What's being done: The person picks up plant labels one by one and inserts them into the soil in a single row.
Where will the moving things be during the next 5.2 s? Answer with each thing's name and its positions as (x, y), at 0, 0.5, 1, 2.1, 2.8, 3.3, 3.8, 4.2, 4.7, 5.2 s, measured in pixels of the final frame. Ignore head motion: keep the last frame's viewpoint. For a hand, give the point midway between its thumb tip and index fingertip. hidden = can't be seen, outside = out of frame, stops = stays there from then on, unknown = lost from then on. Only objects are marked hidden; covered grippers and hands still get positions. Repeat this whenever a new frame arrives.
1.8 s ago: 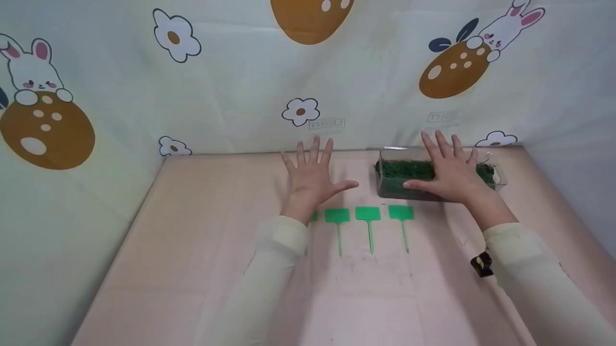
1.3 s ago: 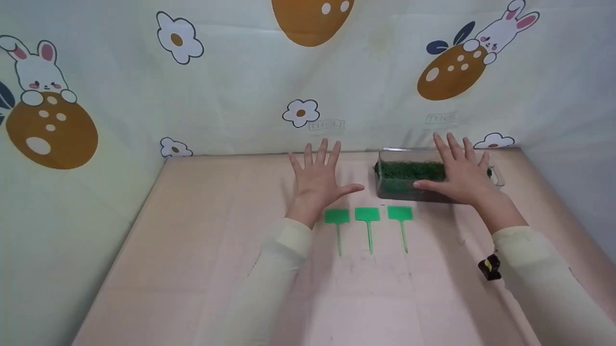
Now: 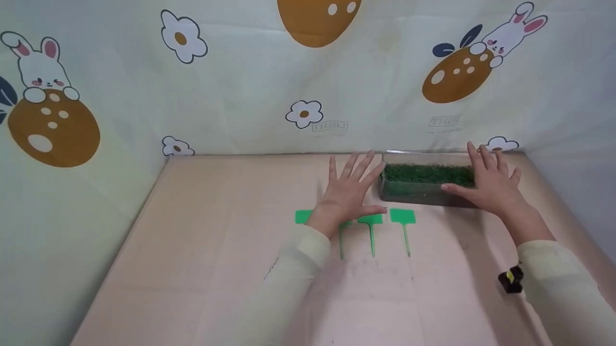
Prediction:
clear planter box with green grass: (438, 180) (438, 180) (438, 179) (419, 180) (379, 179) (366, 180) stops
left hand: (382, 189) (387, 178) (392, 177) (363, 175) (323, 174) (310, 173) stops
right hand: (452, 166) (461, 164) (472, 167) (471, 169) (429, 171) (413, 175) stops

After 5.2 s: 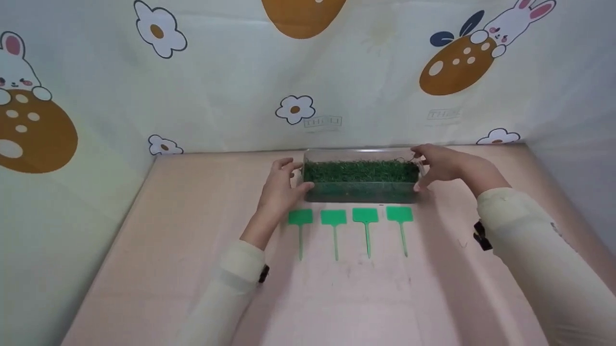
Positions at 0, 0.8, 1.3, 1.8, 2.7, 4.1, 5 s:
green T-shaped plant label: (366, 218) (366, 218) (366, 218) (366, 218) (373, 217) (379, 219) (380, 195)
left hand: (304, 176) (348, 213) (362, 224) (364, 226) (367, 219) (364, 234) (365, 215)

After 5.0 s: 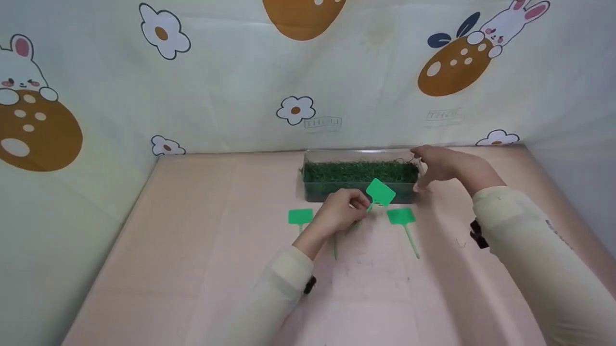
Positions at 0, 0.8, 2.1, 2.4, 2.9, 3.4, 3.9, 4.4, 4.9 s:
green T-shaped plant label: (379, 194) (376, 174) (378, 157) (386, 152) (396, 145) (401, 142) (404, 142) (407, 144) (413, 145)
left hand: (365, 213) (364, 194) (369, 179) (376, 172) (386, 165) (393, 162) (397, 161) (401, 160) (407, 161)

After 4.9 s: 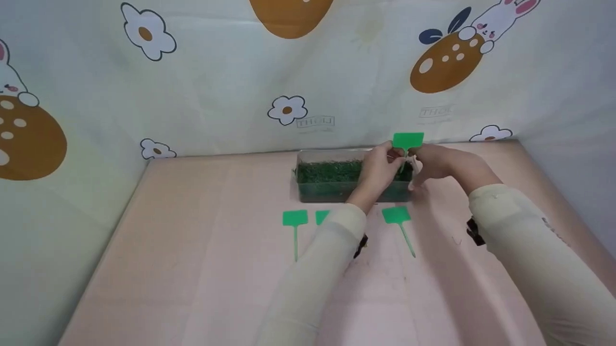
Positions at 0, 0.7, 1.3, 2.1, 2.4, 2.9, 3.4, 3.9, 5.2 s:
left hand: (401, 160) (395, 160) (393, 163) (390, 166) (389, 167) (389, 169) (394, 163) (387, 154) (388, 161)

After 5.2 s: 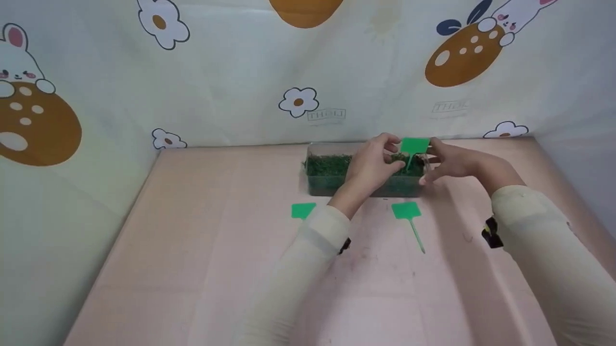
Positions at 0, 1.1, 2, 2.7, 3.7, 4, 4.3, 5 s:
green T-shaped plant label: (407, 213) (407, 213) (414, 211) (414, 214) (416, 198) (410, 182) (402, 173) (395, 162)
left hand: (399, 155) (409, 197) (414, 225) (400, 227) (401, 211) (395, 200) (388, 190) (385, 179)

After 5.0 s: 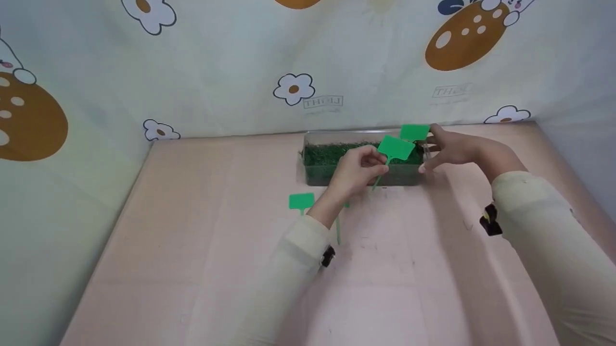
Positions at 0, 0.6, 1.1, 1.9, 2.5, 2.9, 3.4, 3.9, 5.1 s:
green T-shaped plant label: (395, 150) (386, 146) (382, 142) (382, 134) (386, 129) stops
left hand: (384, 168) (378, 164) (374, 158) (374, 147) (379, 144) (380, 143) stops

